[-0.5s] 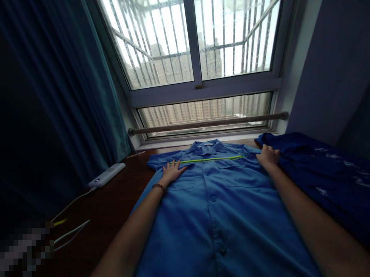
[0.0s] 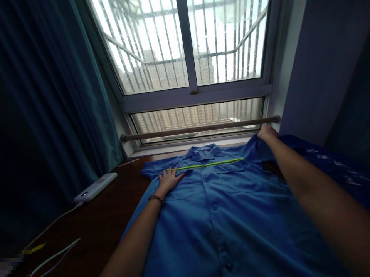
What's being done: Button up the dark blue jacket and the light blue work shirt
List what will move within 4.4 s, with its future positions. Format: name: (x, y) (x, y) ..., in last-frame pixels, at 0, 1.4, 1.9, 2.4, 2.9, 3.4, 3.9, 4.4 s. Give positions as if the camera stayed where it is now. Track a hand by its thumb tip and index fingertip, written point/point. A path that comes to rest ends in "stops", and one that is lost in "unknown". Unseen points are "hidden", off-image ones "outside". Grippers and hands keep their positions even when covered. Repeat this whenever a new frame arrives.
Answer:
left hand: (184, 174)/(176, 167) (151, 171)/(150, 172) (150, 168)/(148, 167) (173, 146)/(173, 145) (186, 176)/(183, 171) (170, 177)/(168, 176) (159, 170)/(159, 170) (159, 165)/(159, 164)
right hand: (257, 133)/(261, 131) (229, 160)/(229, 159) stops

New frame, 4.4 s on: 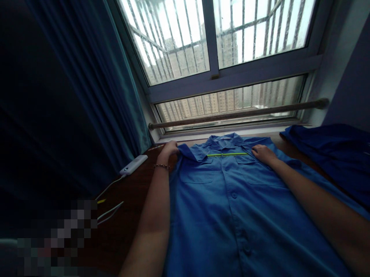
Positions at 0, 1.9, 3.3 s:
light blue work shirt: (234, 197) (234, 198) (235, 169)
left hand: (180, 150)/(179, 149) (196, 147)/(193, 149) (187, 120)/(185, 119)
right hand: (252, 151)/(252, 150) (261, 143)/(264, 142) (274, 101)/(274, 99)

